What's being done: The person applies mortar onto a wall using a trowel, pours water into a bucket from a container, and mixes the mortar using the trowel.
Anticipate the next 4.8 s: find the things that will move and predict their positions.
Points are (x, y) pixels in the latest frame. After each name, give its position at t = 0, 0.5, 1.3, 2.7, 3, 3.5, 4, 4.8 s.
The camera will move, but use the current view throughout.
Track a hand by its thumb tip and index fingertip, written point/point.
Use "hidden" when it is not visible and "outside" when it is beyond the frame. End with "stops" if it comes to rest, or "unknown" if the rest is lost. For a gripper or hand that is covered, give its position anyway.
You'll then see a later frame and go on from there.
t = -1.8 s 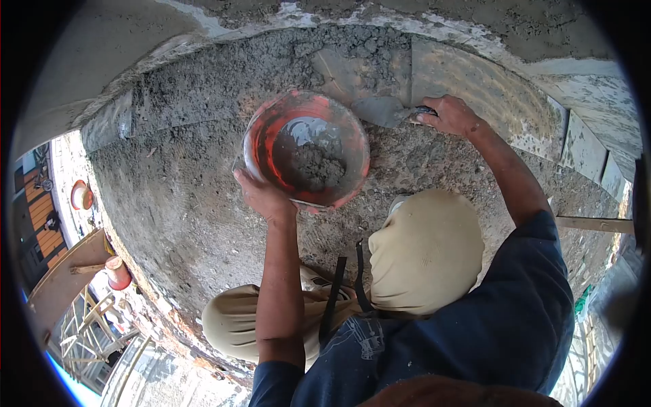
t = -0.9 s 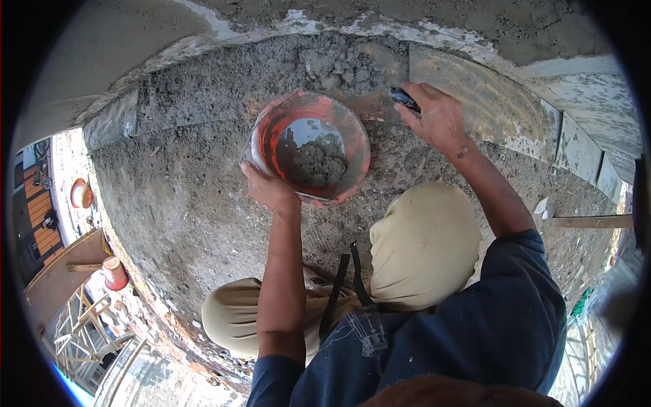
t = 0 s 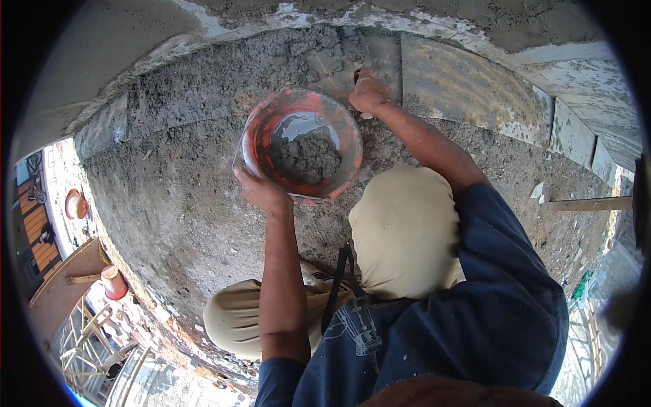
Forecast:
orange bucket of wet mortar: (302, 144) (292, 151) (157, 240) (189, 240) (216, 206) (234, 197) (230, 189) (230, 175)
black-handled steel trowel: (356, 59) (347, 73) (322, 102) (278, 79) (284, 106) (298, 105) (306, 69) (250, 97)
left hand: (244, 160)/(249, 160) (214, 162)/(229, 166) (110, 224)/(136, 214) (141, 232)/(168, 223) (168, 225)/(183, 219) (199, 218)/(191, 224) (181, 209)/(201, 203) (178, 195)/(191, 195)
right hand: (353, 91)/(364, 72) (361, 113)/(366, 92) (362, 118)/(347, 102) (306, 108)/(299, 87) (319, 125)/(316, 105) (320, 98)/(326, 80) (324, 71)/(334, 58) (273, 111)/(277, 92)

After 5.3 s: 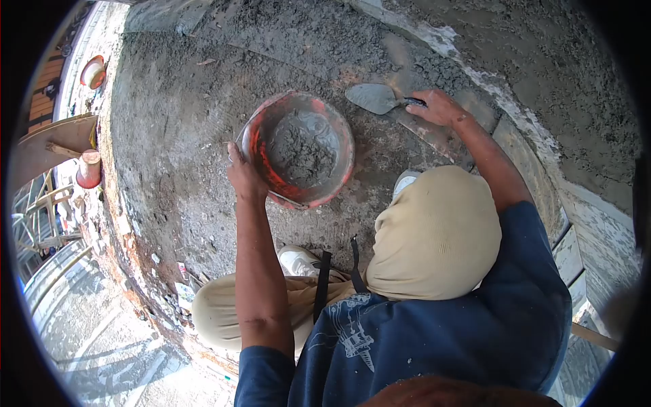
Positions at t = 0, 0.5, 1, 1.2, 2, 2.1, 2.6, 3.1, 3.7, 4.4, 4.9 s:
orange bucket of wet mortar: (298, 151) (300, 148) (303, 147) (304, 145) (308, 144) stops
black-handled steel trowel: (379, 99) (357, 66) (356, 55) (319, 59) (317, 43) (342, 33) (446, 135) (442, 78) (426, 106) (399, 49) (365, 19)
left hand: (229, 143)/(255, 144) (230, 140)/(253, 147) (231, 138)/(254, 143) (236, 135)/(260, 140) (238, 135)/(254, 137) (247, 134)/(248, 133) (251, 124)/(256, 133) (254, 128)/(248, 126) (239, 129)/(257, 135) (259, 135)/(246, 131) (241, 124)/(262, 131)
right hand: (409, 109)/(410, 96) (377, 82)/(383, 79) (372, 67)/(371, 76) (346, 64)/(349, 73) (325, 51)/(326, 60) (357, 45)/(355, 53) (472, 155)/(478, 142) (449, 99)/(460, 92) (452, 139)/(457, 126) (413, 55)/(420, 48) (379, 33)/(390, 21)

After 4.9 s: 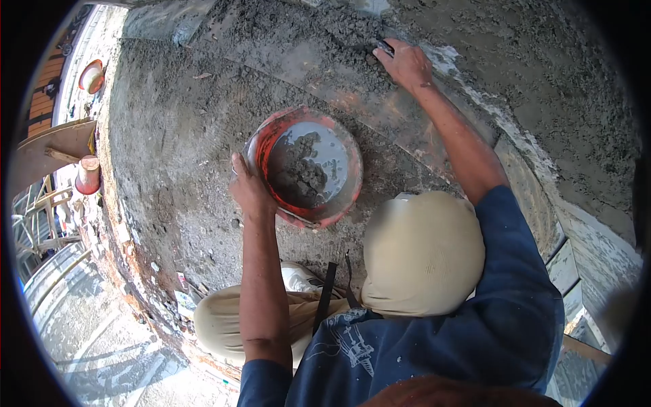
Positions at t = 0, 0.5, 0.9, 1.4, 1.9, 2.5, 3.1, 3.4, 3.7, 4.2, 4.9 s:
black-handled steel trowel: (364, 37) (374, 90) (336, 88) (277, 69) (283, 76) (384, 110) (377, 58) (337, 141) (421, 141) (374, 55) (313, 163)
left hand: (236, 153)/(258, 157) (231, 157)/(257, 157) (234, 155)/(256, 156) (233, 159)/(257, 160) (236, 151)/(261, 156) (235, 145)/(259, 153) (234, 148)/(259, 151) (244, 147)/(255, 147) (232, 147)/(256, 149) (229, 155)/(252, 156) (228, 166)/(251, 166)
right hand: (378, 52)/(390, 39) (407, 112)/(410, 97) (357, 96)/(364, 84) (299, 77)/(306, 68) (310, 82)/(314, 70) (412, 111)/(417, 98) (394, 75)/(407, 67) (379, 151)/(379, 129) (450, 154)/(453, 142) (395, 80)/(406, 69) (334, 169)/(321, 150)

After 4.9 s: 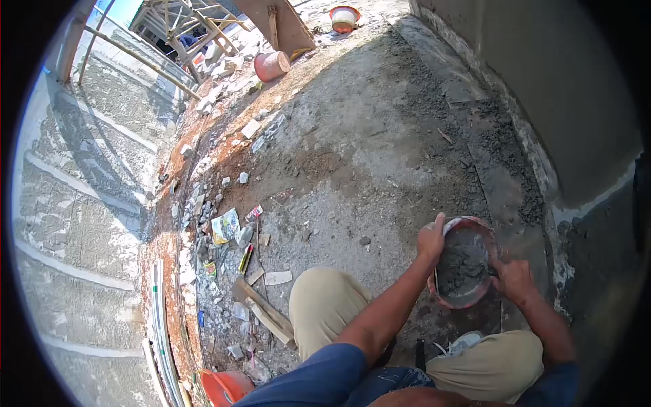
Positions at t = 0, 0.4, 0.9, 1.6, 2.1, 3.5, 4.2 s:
black-handled steel trowel: (486, 269) (481, 242) (484, 267) (466, 266) (477, 281) (466, 273) (481, 237)
right hand: (494, 282)/(496, 267) (499, 258)/(496, 249) (495, 277)/(499, 266) (485, 272)/(479, 263) (484, 286)/(488, 278) (471, 287)/(477, 277) (499, 258)/(499, 252)

